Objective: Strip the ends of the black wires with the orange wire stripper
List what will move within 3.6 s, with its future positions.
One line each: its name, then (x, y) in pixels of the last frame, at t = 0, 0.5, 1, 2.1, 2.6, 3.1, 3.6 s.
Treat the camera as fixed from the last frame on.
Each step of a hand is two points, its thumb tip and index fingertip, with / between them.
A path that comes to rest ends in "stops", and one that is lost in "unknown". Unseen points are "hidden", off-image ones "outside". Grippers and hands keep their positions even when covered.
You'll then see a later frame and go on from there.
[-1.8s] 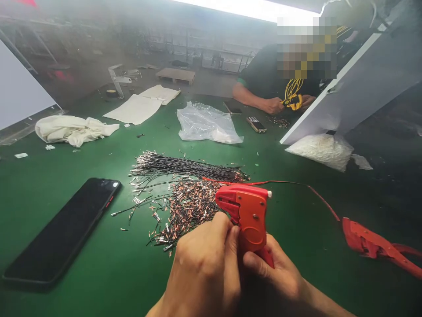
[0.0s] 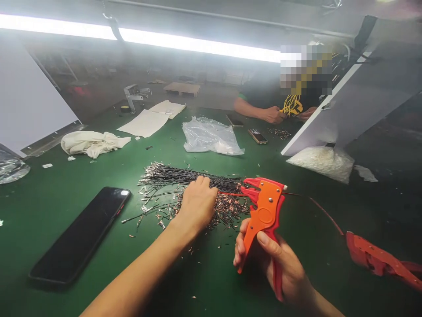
orange wire stripper: (265, 216) (269, 213) (257, 217) (254, 222) (262, 234) (264, 242) (261, 244)
thin black wire: hidden hidden (216, 152) (216, 207) (189, 194) (189, 198) (189, 199)
left hand: (207, 195)/(211, 201) (214, 205)/(217, 212) (230, 206)/(228, 211) (225, 214)/(228, 220) (207, 198)/(206, 201) (209, 204)/(205, 201) (209, 203)/(205, 200)
right hand: (260, 232)/(244, 230) (257, 227)/(246, 218) (254, 239)/(230, 221) (255, 251)/(225, 222) (255, 288)/(227, 224) (265, 303)/(232, 252) (265, 307)/(230, 258)

